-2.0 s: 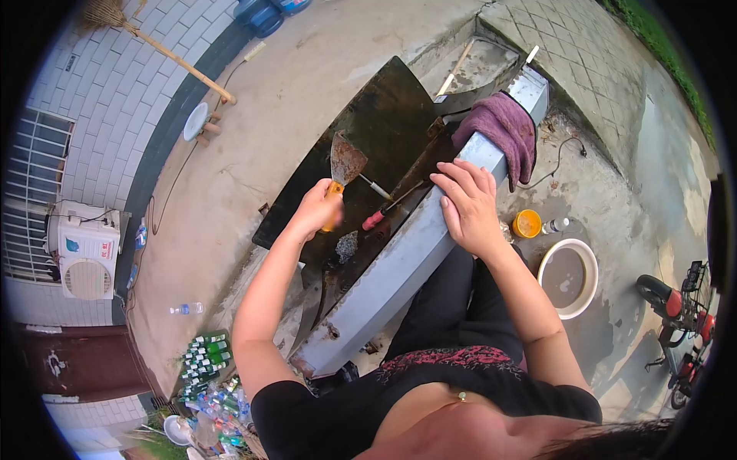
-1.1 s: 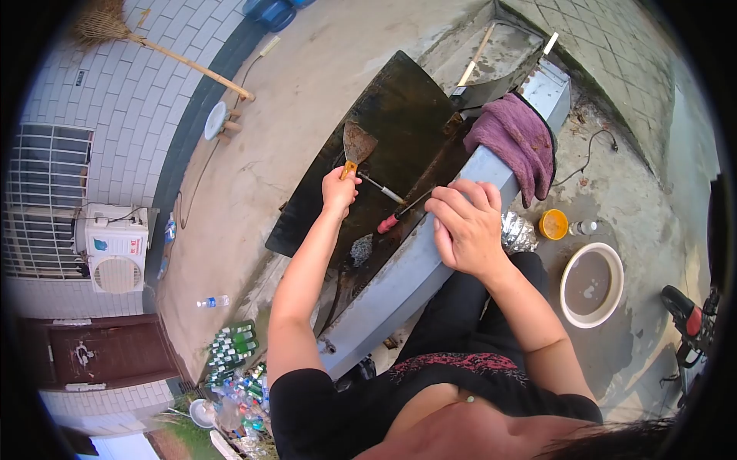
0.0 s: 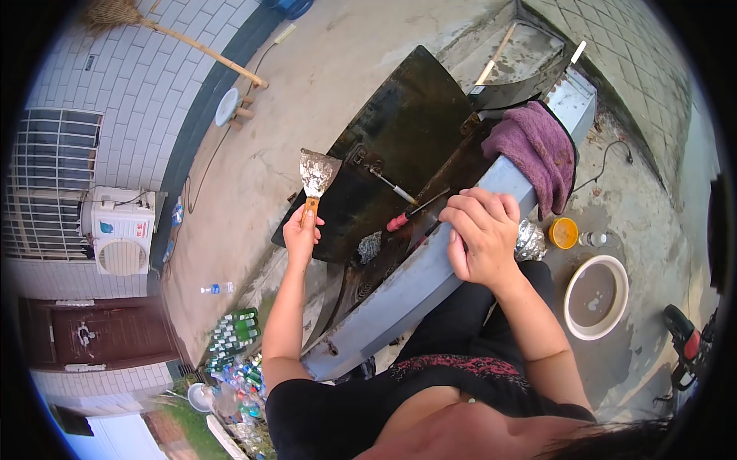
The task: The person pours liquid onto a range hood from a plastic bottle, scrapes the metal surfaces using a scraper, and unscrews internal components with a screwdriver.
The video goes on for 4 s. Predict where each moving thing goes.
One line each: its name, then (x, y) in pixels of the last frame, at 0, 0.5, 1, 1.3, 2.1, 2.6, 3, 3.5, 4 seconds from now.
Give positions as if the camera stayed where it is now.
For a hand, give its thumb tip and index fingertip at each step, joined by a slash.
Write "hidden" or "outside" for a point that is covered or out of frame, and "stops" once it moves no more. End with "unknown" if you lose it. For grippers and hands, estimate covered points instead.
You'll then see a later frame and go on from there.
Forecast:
metal scraper with wooden handle: (314, 191) (326, 162) (383, 102) (393, 99) (432, 71) (395, 159) (379, 160) (354, 163) (303, 277)
clear plastic bottle with blue label: (592, 239) (592, 239) (592, 239) (592, 239) (592, 239) (592, 239) (593, 234) (619, 253) (386, 375)
left hand: (311, 208)/(312, 200) (322, 177)/(324, 173) (378, 115)/(378, 119) (389, 108)/(388, 111) (428, 77)/(427, 87) (387, 164)/(390, 170) (399, 171)/(392, 172) (371, 193)/(369, 188) (329, 302)/(333, 294)
right hand: (458, 230)/(452, 214) (455, 232)/(448, 215) (457, 231)/(451, 216) (458, 230)/(454, 217) (458, 233)/(459, 214) (564, 244)/(572, 235) (595, 235)/(604, 235) (628, 259)/(633, 257) (465, 419)/(507, 335)

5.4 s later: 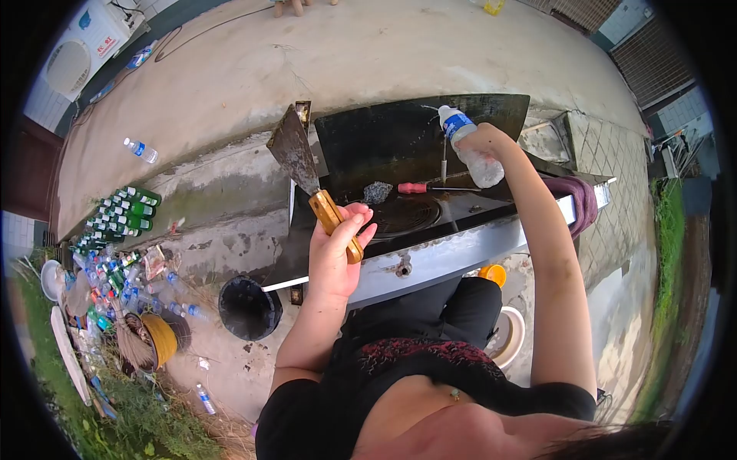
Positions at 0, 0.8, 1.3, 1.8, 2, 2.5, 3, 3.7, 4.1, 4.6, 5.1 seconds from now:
metal scraper with wooden handle: (313, 189) (320, 187) (316, 186) (320, 186) (322, 185) (319, 187) (320, 185) (330, 181) (388, 170) (470, 159) (471, 138)
clear plastic bottle with blue label: (470, 146) (468, 147) (412, 159) (549, 126) (539, 126) (533, 125) (428, 164) (615, 188) (568, 300) (505, 304) (494, 298)
left hand: (355, 218)/(345, 216) (360, 217)/(351, 216) (356, 218)/(348, 215) (360, 218)/(351, 215) (362, 218)/(352, 214) (358, 218)/(350, 216) (360, 216)/(352, 214) (361, 214)/(352, 211) (402, 200)/(385, 194) (469, 173)/(459, 183) (470, 152)/(460, 161)
right hand: (457, 147)/(468, 146) (455, 138)/(463, 145) (416, 160)/(420, 153) (540, 116)/(547, 110) (534, 122)/(539, 114) (531, 127)/(543, 122) (424, 164)/(437, 164) (623, 196)/(606, 174) (556, 297)/(566, 298) (497, 301)/(503, 310) (491, 306)/(493, 312)

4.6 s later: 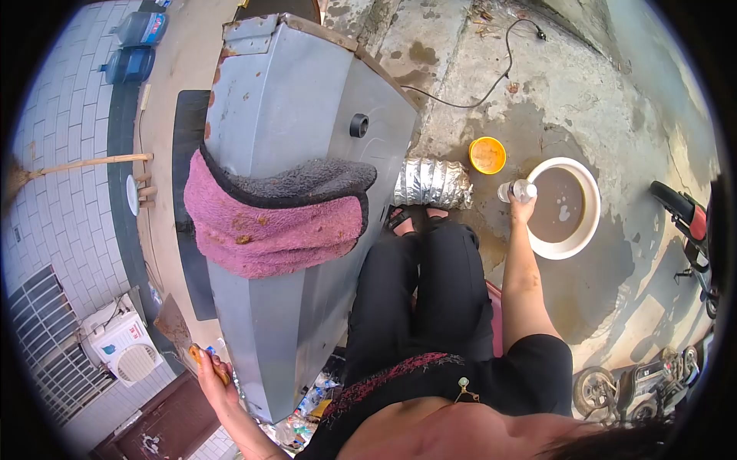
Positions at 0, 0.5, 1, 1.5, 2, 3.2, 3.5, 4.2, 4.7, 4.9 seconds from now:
metal scraper with wooden handle: (188, 346) (186, 291) (210, 256) (215, 225) (204, 168) (214, 177) (216, 200) (218, 118) (195, 204) (197, 175)
clear plastic bottle with blue label: (516, 191) (507, 181) (504, 185) (500, 191) stops
left hand: (198, 349)/(208, 353) (195, 305)/(206, 309) (219, 277)/(220, 275) (221, 239)/(225, 244) (209, 184)/(214, 186) (228, 195)/(225, 189) (224, 204)/(220, 201) (225, 117)/(228, 125) (194, 204)/(203, 208) (198, 175)/(206, 181)
right hand: (509, 190)/(529, 186) (514, 191)/(527, 187) (376, 242)/(364, 219) (200, 309)/(216, 301) (204, 306)/(216, 299) (203, 315)/(214, 305) stops

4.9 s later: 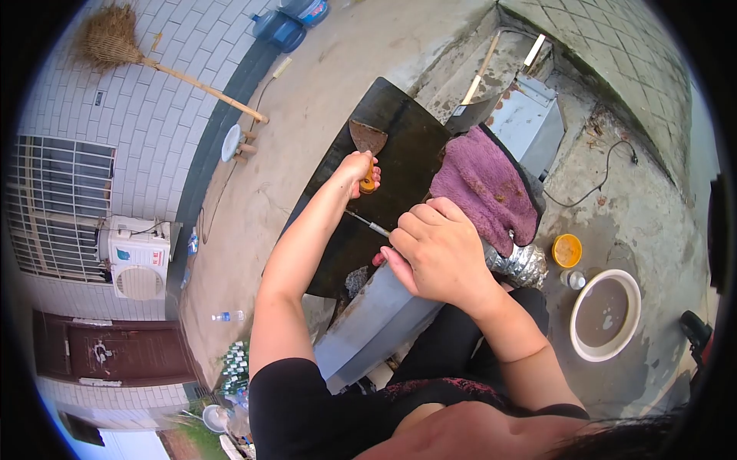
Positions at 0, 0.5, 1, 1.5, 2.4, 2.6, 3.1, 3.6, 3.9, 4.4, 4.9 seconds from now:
metal scraper with wooden handle: (368, 151) (389, 126) (384, 115) (318, 199) (340, 208) (338, 215) (382, 137) (343, 205) (358, 178) (394, 107) (332, 210)
left hand: (369, 150)/(374, 160) (390, 127)/(394, 138) (388, 123)/(390, 127) (317, 203)/(319, 220) (336, 219)/(341, 225) (336, 226)/(338, 235) (379, 146)/(381, 158) (340, 211)/(341, 222) (355, 184)/(357, 198) (393, 115)/(396, 123) (330, 221)/(334, 224)

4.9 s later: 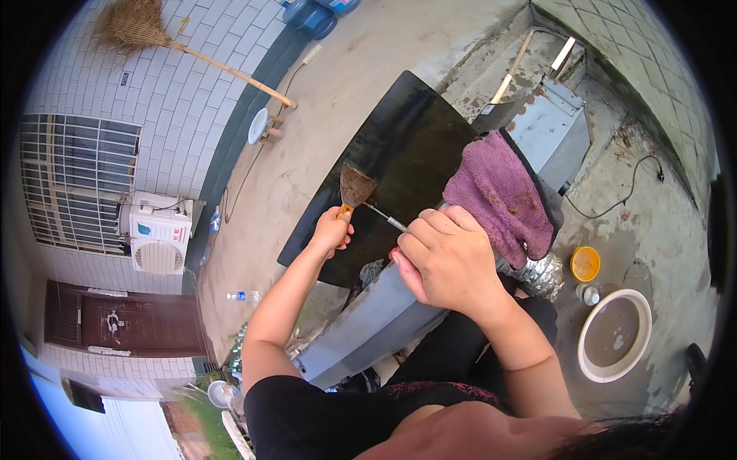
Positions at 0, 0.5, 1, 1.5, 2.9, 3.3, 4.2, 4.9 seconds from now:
metal scraper with wooden handle: (350, 201) (412, 137) (368, 216) (385, 211) (384, 198) (402, 174) (379, 190) (435, 139)
left hand: (348, 212)/(351, 215) (409, 147)/(408, 152) (366, 230)/(363, 233) (383, 224)/(378, 227) (386, 210)/(384, 211) (405, 186)/(403, 187) (381, 201)/(381, 204) (437, 150)/(436, 153)

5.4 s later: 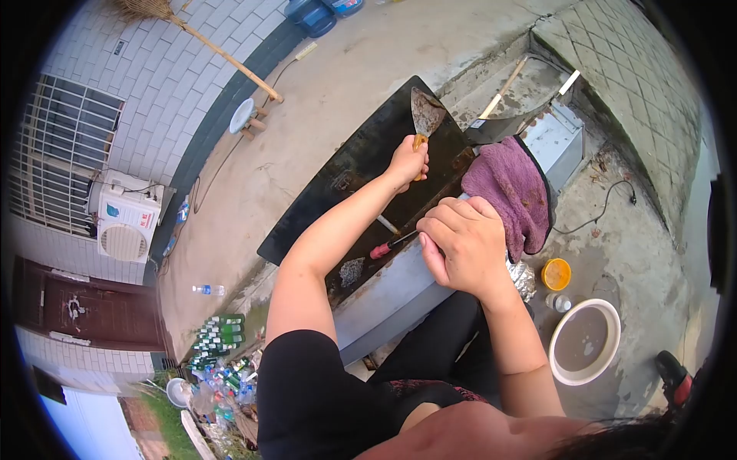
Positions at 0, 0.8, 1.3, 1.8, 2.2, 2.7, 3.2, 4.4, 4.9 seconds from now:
metal scraper with wooden handle: (424, 129) (395, 152) (340, 196) (390, 148) (289, 213) (323, 184) (284, 219) (404, 146) (412, 147)
left hand: (425, 144)/(425, 146) (394, 159)/(396, 167) (337, 201)/(340, 212) (389, 155)/(389, 168) (288, 221)/(292, 233) (321, 188)/(320, 201) (280, 226)/(280, 240) (404, 155)/(403, 160) (412, 162)/(409, 161)

